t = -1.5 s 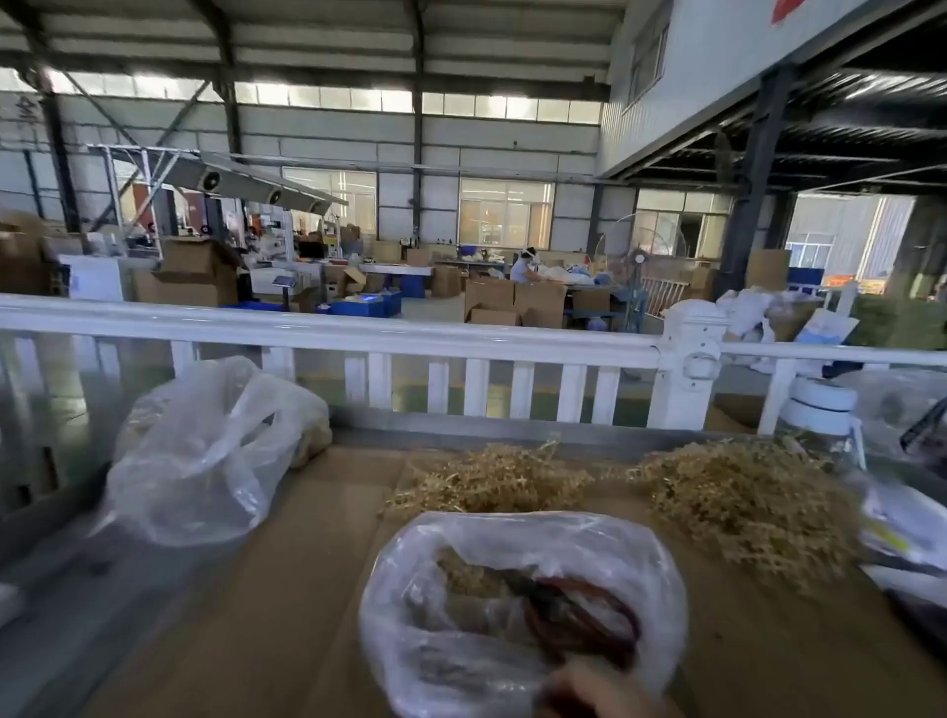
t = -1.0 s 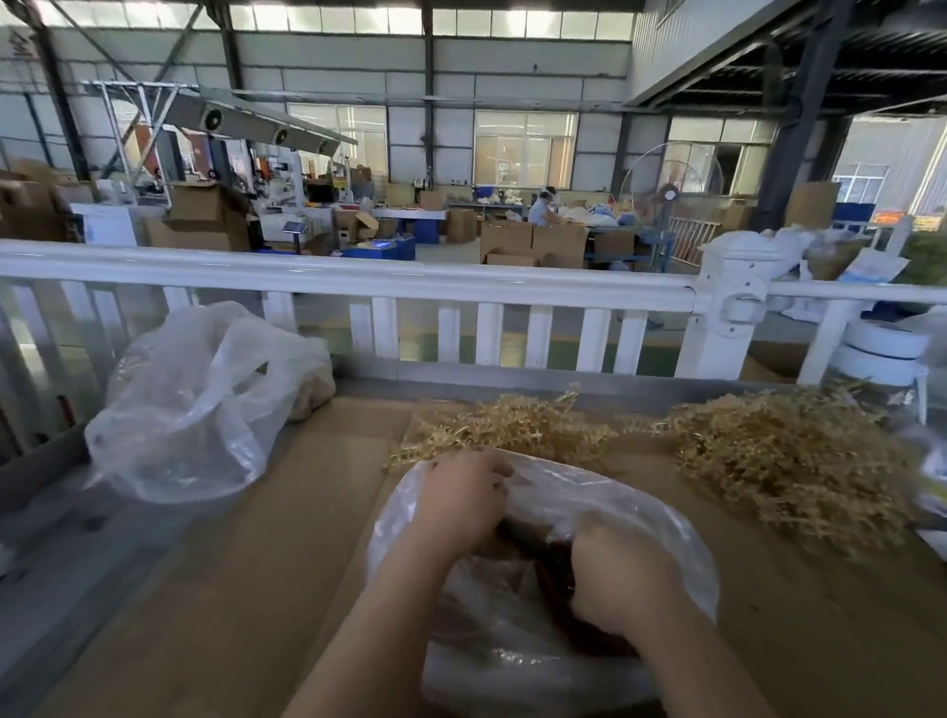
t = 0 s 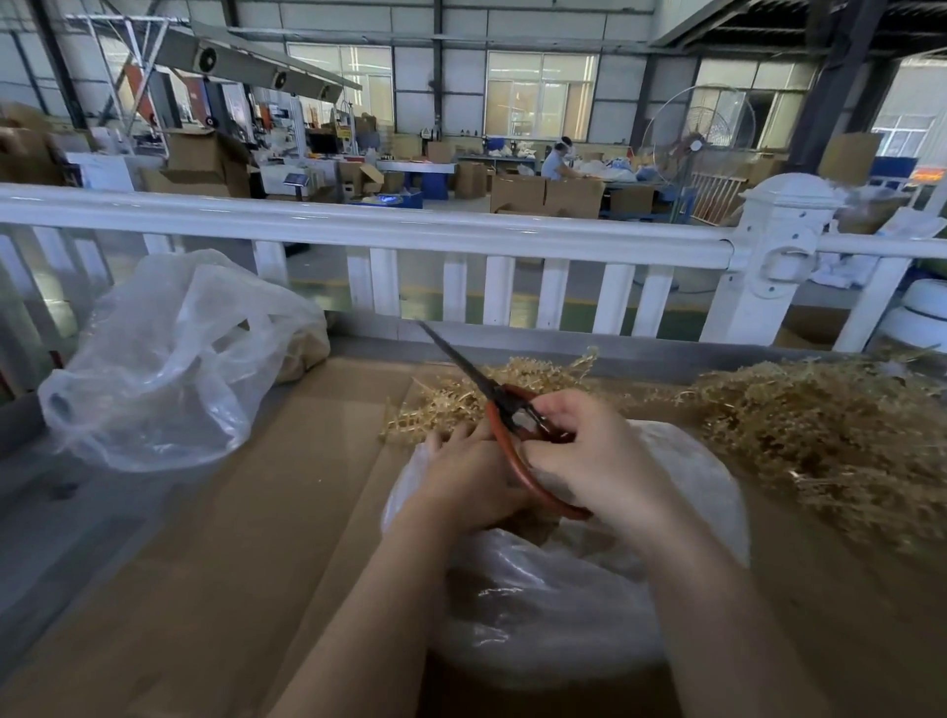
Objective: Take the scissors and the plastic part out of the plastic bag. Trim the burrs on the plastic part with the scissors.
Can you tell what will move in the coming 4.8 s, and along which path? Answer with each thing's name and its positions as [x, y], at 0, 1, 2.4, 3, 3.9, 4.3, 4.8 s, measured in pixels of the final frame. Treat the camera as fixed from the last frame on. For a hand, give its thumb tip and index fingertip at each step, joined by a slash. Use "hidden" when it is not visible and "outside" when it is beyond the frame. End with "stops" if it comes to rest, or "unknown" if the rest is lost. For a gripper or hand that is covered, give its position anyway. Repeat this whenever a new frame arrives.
red-handled scissors: [507, 404] [552, 385] [667, 367] [638, 372] [591, 376] [600, 374] [606, 370]
branched amber plastic part: hidden hidden [554, 394] [548, 384] [520, 387] [528, 391] [523, 384]
clear plastic bag with amber bits: [559, 552] [544, 513] stops
left hand: [556, 483]/[542, 423] [449, 401]/[453, 397] [512, 418]/[506, 413] [550, 391]/[523, 403] [513, 398]/[485, 382] [516, 423]/[507, 421] [516, 411]/[499, 413]
right hand: [503, 439]/[523, 407] [537, 414]/[563, 398] [599, 389]/[618, 382] [575, 399]/[588, 388] [550, 396]/[549, 403] [565, 389]/[550, 401] [577, 382]/[564, 393]

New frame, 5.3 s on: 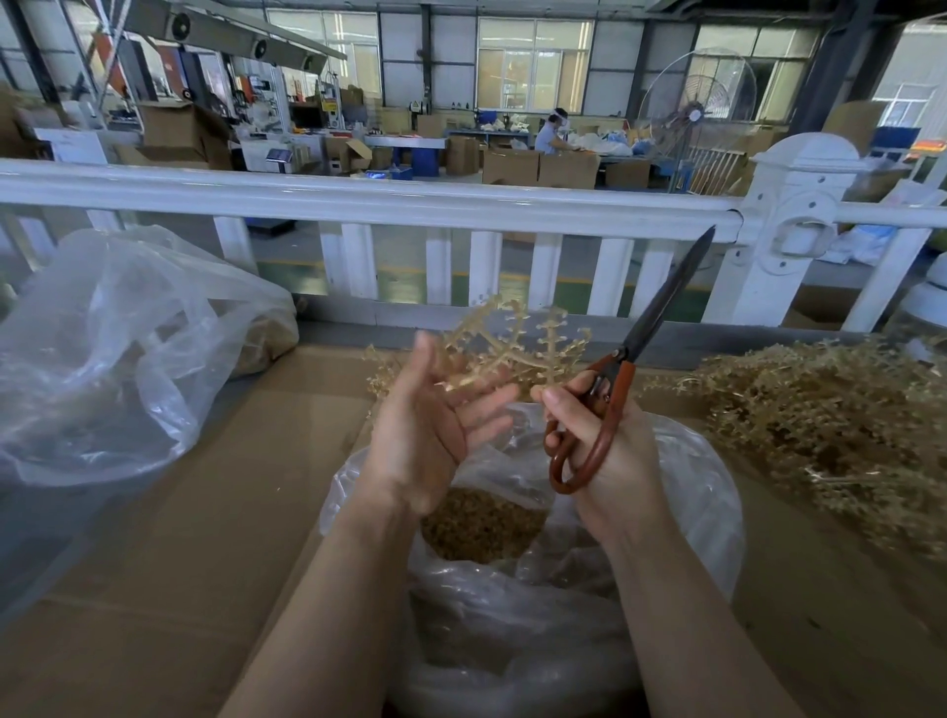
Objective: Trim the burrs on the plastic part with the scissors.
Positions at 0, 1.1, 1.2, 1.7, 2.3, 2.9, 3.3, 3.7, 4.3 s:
red-handled scissors: [616, 367] [551, 387] [532, 407] [536, 384] [531, 408] [520, 416] stops
branched amber plastic part: [515, 352] [507, 406] [510, 435] [445, 377] [429, 362] [423, 346] stops
left hand: [448, 332]/[472, 348] [513, 432]/[511, 454] [512, 453]/[511, 481] [488, 396]/[483, 395] [466, 377]/[465, 362] stops
right hand: [545, 397]/[561, 390] [525, 443]/[529, 435] [523, 450]/[523, 455] [498, 416]/[520, 401] [486, 442]/[522, 422] [480, 457]/[526, 429] [489, 454]/[533, 427] [488, 448]/[540, 441] [478, 451]/[534, 447]

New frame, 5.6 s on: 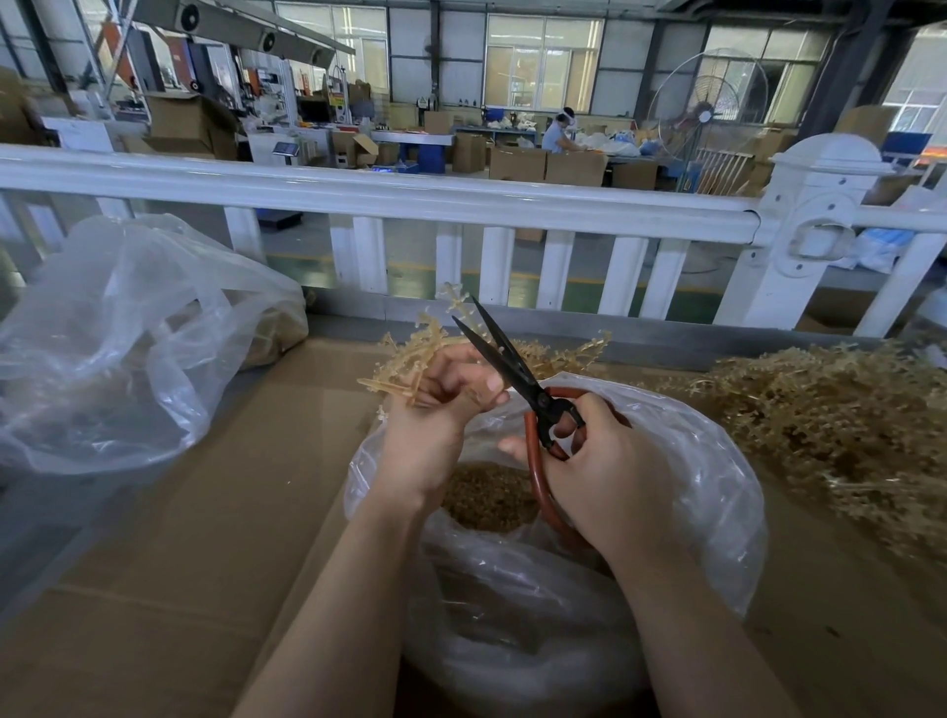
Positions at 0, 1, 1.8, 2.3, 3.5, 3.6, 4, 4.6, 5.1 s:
red-handled scissors: [543, 406] [541, 406] [544, 389] [585, 375] [542, 398] [539, 401] [535, 411] stops
branched amber plastic part: [441, 346] [441, 349] [487, 372] [494, 366] [461, 390] [457, 388] stops
left hand: [497, 383]/[492, 358] [491, 386]/[492, 362] [519, 413]/[519, 395] [470, 363]/[472, 367] [485, 380]/[490, 382] [481, 382]/[485, 380] [480, 376]/[472, 389] [480, 384]/[494, 392] [470, 386]/[472, 397]
right hand: [505, 436]/[556, 430] [504, 433]/[556, 434] [510, 412]/[513, 412] [543, 402]/[541, 398] [510, 426]/[528, 415] [506, 434]/[525, 416] [499, 447]/[529, 426] [500, 449]/[538, 426] [503, 451]/[536, 429]

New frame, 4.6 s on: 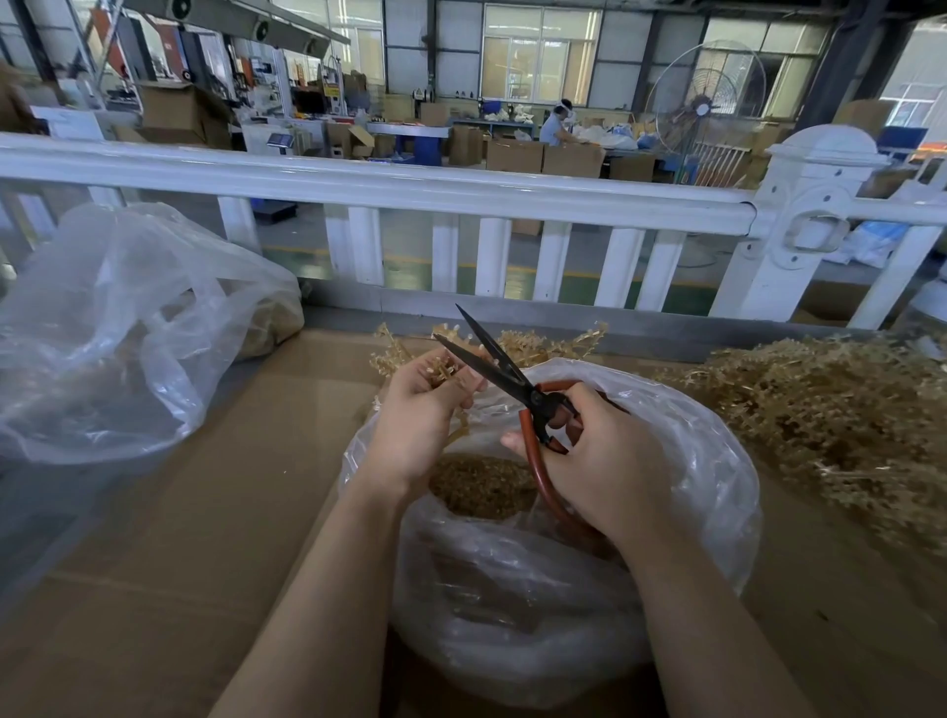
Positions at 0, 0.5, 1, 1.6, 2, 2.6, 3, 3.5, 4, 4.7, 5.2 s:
branched amber plastic part: [453, 376] [452, 379] [456, 378] [457, 379] [462, 384] [456, 390] [455, 395] [455, 397] [465, 395] stops
left hand: [482, 370]/[496, 377] [471, 373]/[474, 384] [473, 381]/[482, 380] [479, 384]/[485, 382] [481, 391]/[487, 394] [476, 402]/[482, 406] [479, 406]/[489, 406] [476, 405]/[488, 404] [478, 360]/[487, 361] [482, 379]/[489, 384] [484, 382]/[491, 390]
right hand: [502, 435]/[540, 413] [505, 436]/[538, 416] [512, 431]/[542, 408] [506, 435]/[537, 413] [503, 435]/[531, 407] [489, 441]/[521, 412] [487, 445]/[517, 418] [489, 440]/[517, 417] [501, 440]/[525, 410] [501, 436]/[528, 405] [502, 432]/[529, 399]

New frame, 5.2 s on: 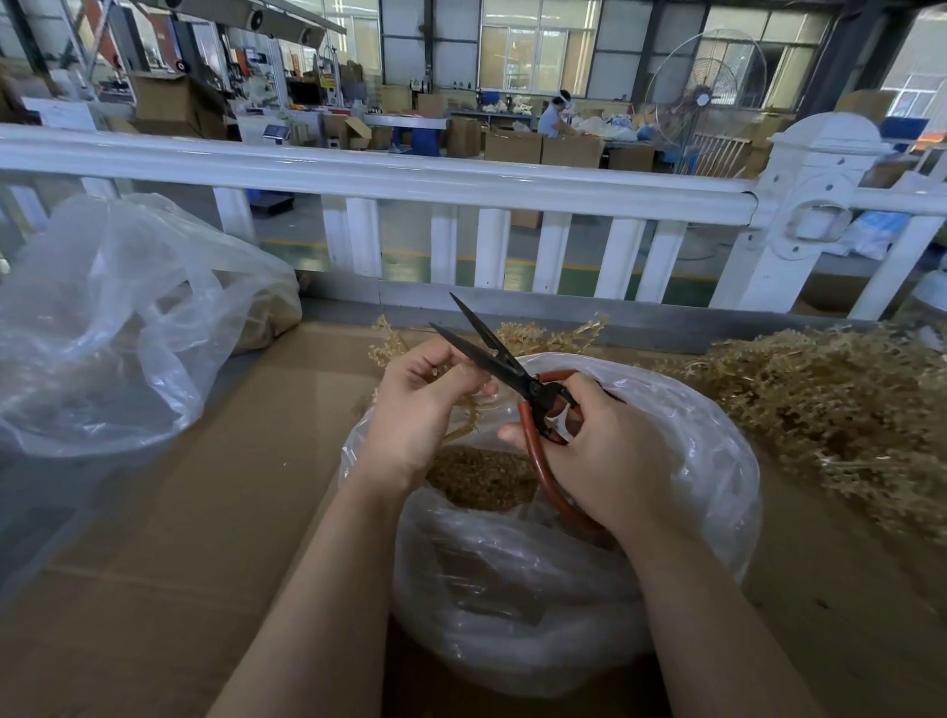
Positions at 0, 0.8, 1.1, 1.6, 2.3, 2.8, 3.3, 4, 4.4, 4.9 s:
red-handled scissors: [536, 392] [532, 391] [535, 391] [555, 370] [618, 348] [626, 348] [608, 349] [567, 359] [551, 374] [535, 393]
branched amber plastic part: [471, 389] [470, 392] [473, 392] [495, 389] [515, 363] [517, 360] [503, 349] [492, 338] [447, 326] [440, 326]
left hand: [486, 372]/[493, 380] [485, 372]/[495, 375] [483, 368]/[491, 372] [495, 365]/[498, 382] [519, 401]/[520, 396] [521, 419]/[513, 385] [507, 387]/[511, 376] [511, 375]/[516, 366] [485, 356]/[483, 349] [476, 359]/[476, 353]
right hand: [505, 422]/[531, 389] [497, 423]/[530, 401] [499, 424]/[531, 402] [517, 399]/[523, 395] [561, 360]/[547, 374] [571, 357]/[557, 369] [557, 361]/[543, 368] [523, 391]/[520, 390] [499, 411]/[535, 390] [493, 427]/[537, 411]

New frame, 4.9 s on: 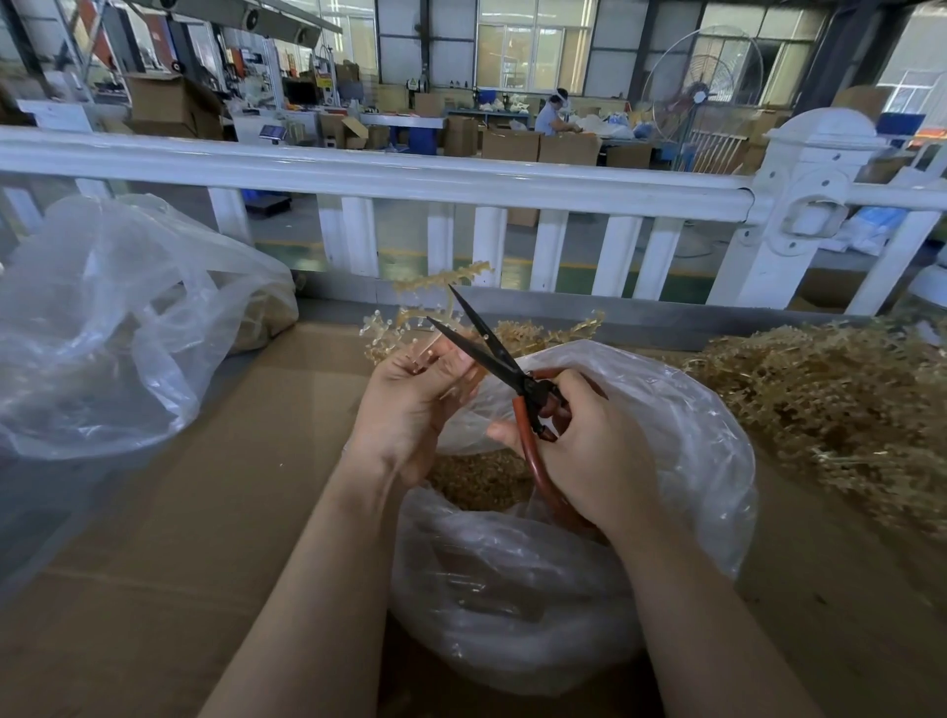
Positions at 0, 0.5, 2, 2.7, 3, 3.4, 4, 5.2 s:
branched amber plastic part: [435, 324] [432, 322] [441, 329] [444, 341] [444, 340] [442, 341] [453, 342] [458, 365]
left hand: [472, 357]/[472, 351] [476, 353]/[477, 346] [463, 340]/[468, 343] [479, 366]/[487, 363] [480, 358]/[488, 362] [473, 354]/[476, 360] [464, 348]/[471, 341] [472, 359]/[481, 362]
right hand: [490, 425]/[534, 409] [492, 424]/[520, 393] [498, 424]/[535, 406] [501, 421]/[547, 405] [509, 416]/[549, 403] [504, 411]/[550, 411] [508, 416]/[551, 415] [502, 416]/[546, 406]

